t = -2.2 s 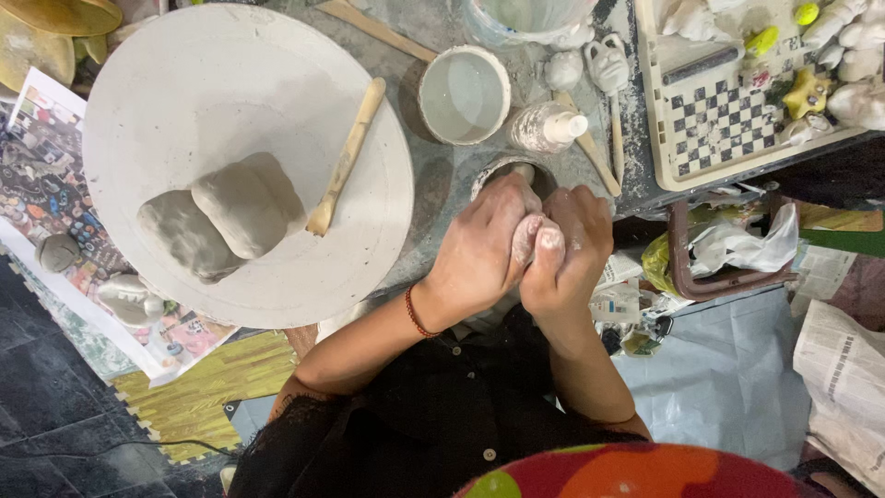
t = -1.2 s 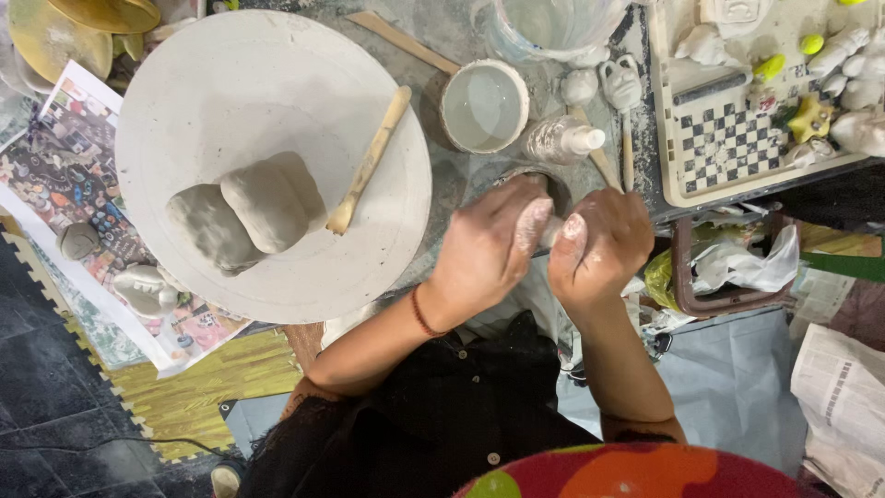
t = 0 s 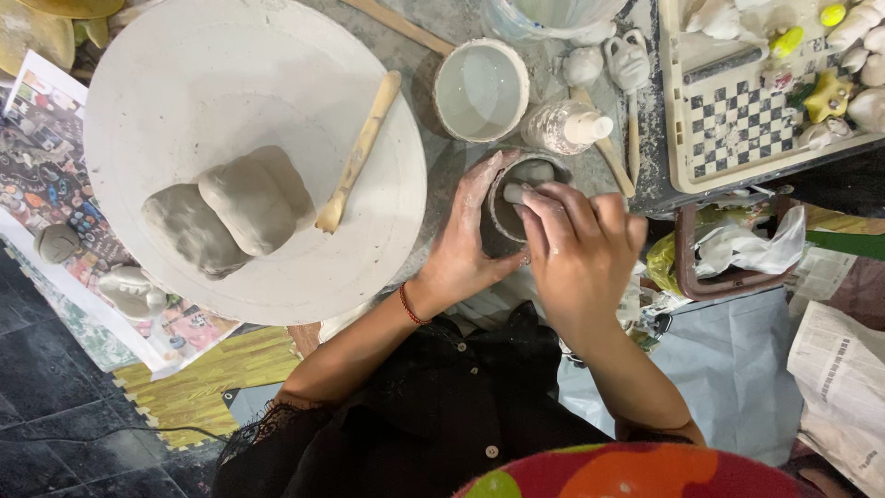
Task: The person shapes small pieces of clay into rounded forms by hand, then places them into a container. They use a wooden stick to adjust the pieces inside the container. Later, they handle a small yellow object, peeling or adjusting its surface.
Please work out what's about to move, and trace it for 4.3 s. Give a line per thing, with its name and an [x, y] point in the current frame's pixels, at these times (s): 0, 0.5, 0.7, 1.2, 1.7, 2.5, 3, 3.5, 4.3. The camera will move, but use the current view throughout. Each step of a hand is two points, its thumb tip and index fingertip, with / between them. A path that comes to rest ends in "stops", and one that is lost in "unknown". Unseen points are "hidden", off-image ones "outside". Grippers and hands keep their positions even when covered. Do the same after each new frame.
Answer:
small round cup of clay pieces: [530, 196] [530, 196] [530, 196] [530, 194] [527, 194] [562, 187] stops
left hand: [528, 251]/[500, 157] [530, 248]/[496, 153] [532, 245]/[497, 152] [534, 245]/[493, 149] [528, 246]/[490, 152] [660, 287]/[697, 242] [711, 185]/[755, 136] [759, 154]/[801, 102] [587, 237]/[602, 204]
right hand: [522, 209]/[529, 195] [524, 217]/[532, 207] [531, 217]/[529, 208] [531, 210]/[535, 202] [531, 206]/[534, 200] [718, 191]/[722, 193] [857, 90]/outside [862, 103]/outside [611, 235]/[625, 215]

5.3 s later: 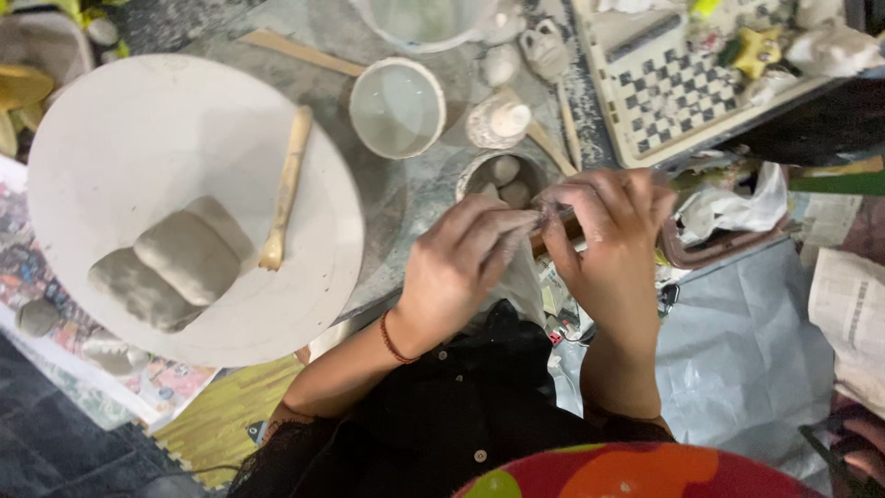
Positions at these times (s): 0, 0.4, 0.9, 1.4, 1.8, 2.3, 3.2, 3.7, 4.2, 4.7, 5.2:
small pale clay ball with red mark: hidden hidden [600, 172] [500, 214] [479, 198] [494, 209] [505, 213] [516, 201] [500, 211] [486, 194] [497, 207]
left hand: [521, 230]/[522, 206] [608, 185]/[619, 159] [579, 219]/[583, 144] [497, 241]/[498, 196] [478, 224]/[476, 182] [491, 235]/[485, 196] [491, 241]/[497, 205] [497, 230]/[498, 185] [495, 232]/[495, 192] [489, 217]/[484, 162] [490, 223]/[470, 156]
right hand: [548, 214]/[553, 206] [700, 82]/[749, 48] [596, 185]/[606, 159] [517, 227]/[517, 206] [517, 220]/[516, 201] [501, 224]/[510, 202] [507, 225]/[514, 200] [516, 212]/[520, 187] [502, 218]/[518, 204] [527, 216]/[530, 195] [495, 225]/[506, 189]

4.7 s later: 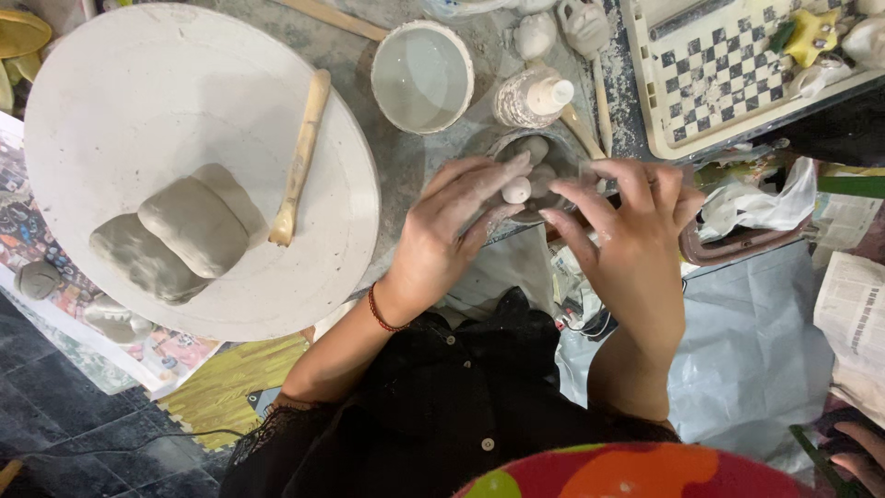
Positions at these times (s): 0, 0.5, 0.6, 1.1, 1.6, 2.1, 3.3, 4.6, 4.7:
small pale clay ball with red mark: [516, 190] [526, 204] [537, 203] [540, 208] [553, 214] [535, 211] [503, 235] [472, 226] [465, 229]
left hand: [515, 213]/[518, 156] [516, 221]/[503, 148] [517, 223]/[507, 152] [540, 227]/[530, 182] [513, 234]/[526, 212] [497, 223]/[495, 202] [482, 270]/[473, 206] [448, 259]/[448, 219] [446, 259]/[443, 219]
right hand: [554, 214]/[560, 193] [521, 222]/[537, 186] [528, 214]/[548, 188] [539, 219]/[551, 198] [554, 219]/[567, 195] [531, 213]/[551, 195] [516, 244]/[514, 220] [474, 241]/[487, 221] [475, 245]/[484, 219]

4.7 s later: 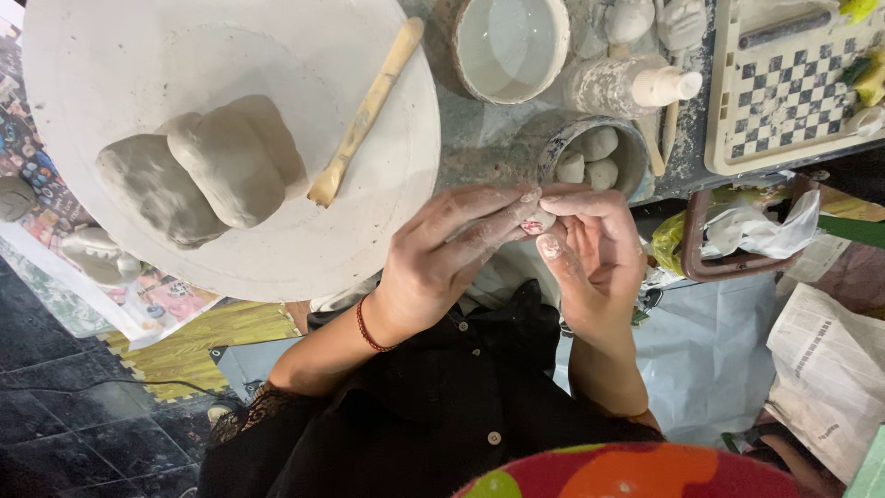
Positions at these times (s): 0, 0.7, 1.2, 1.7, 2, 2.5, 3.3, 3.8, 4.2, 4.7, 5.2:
small pale clay ball with red mark: [538, 219] [539, 220] [537, 217] [541, 221] [540, 219] [539, 225] [539, 225] [545, 234] [541, 233] [536, 237] [541, 251]
left hand: [508, 247]/[526, 206] [496, 254]/[521, 210] [505, 245]/[522, 204] [505, 251]/[528, 216] [508, 251]/[529, 218] [507, 251]/[529, 211] [510, 259]/[528, 222] [519, 267]/[533, 231] [520, 268]/[535, 231] [512, 270]/[524, 242] [508, 265]/[514, 245]
right hand: [540, 238]/[557, 211] [538, 234]/[555, 215] [538, 230]/[554, 208] [542, 230]/[558, 206] [538, 230]/[559, 205] [551, 232]/[557, 213] [545, 234]/[555, 215] [548, 242]/[565, 222] [541, 239]/[558, 218] [536, 249]/[553, 227] [548, 268]/[571, 239]

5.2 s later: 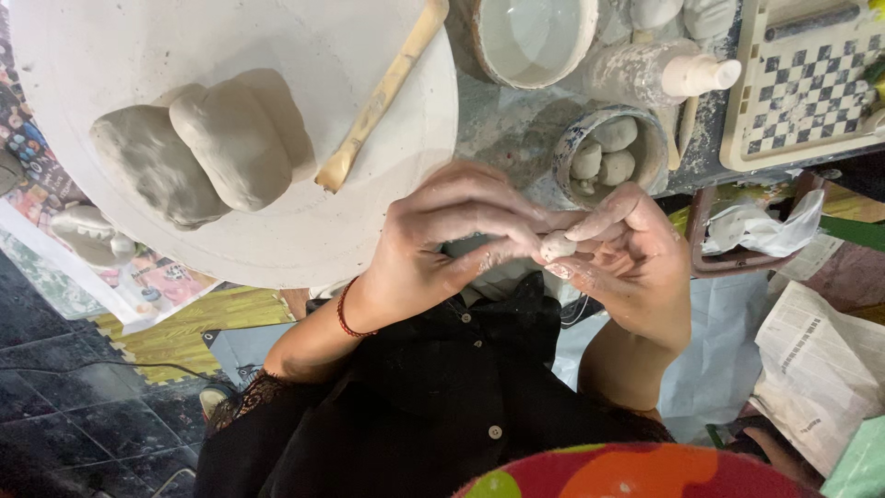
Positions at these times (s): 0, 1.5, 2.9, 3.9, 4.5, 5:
small round cup of clay pieces: [608, 152] [608, 152] [608, 152] [611, 167] [610, 175] [592, 165]
left hand: [521, 259]/[531, 239] [536, 274]/[550, 254] [585, 220]/[580, 121] [589, 223]/[601, 129] [587, 236]/[593, 122] [560, 226]/[561, 172]
right hand: [561, 263]/[587, 234] [566, 261]/[594, 231] [597, 163]/[604, 157] [644, 178]/[705, 127] [714, 151]/[756, 136] [455, 140]/[370, 86]

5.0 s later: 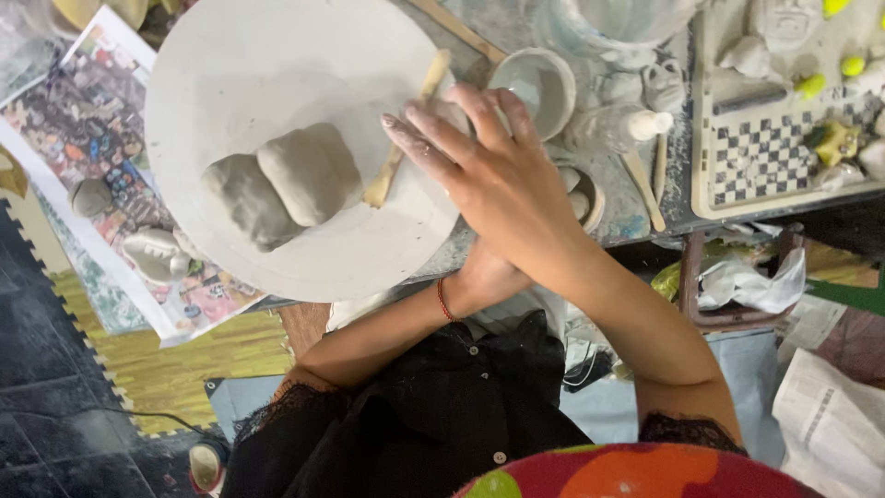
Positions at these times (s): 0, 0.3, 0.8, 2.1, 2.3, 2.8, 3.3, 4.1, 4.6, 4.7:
small round cup of clay pieces: [578, 198] [566, 199] [543, 201] stops
wooden modelling stick with flared tip: [407, 129] [439, 181] [648, 245] [615, 243] [603, 224] [626, 258] [609, 222] [571, 254] [564, 250] [560, 255]
left hand: [554, 251]/[552, 203] [551, 263]/[515, 184] [562, 247]/[509, 165] [565, 241]/[513, 156] stops
right hand: [461, 168]/[399, 125] [460, 187]/[450, 163] [681, 255]/[684, 249] [632, 273]/[626, 252] [612, 243]/[614, 234] [644, 282]/[664, 261] [653, 223]/[633, 224] [582, 286]/[568, 262] [582, 275]/[574, 258] [574, 276]/[572, 259]

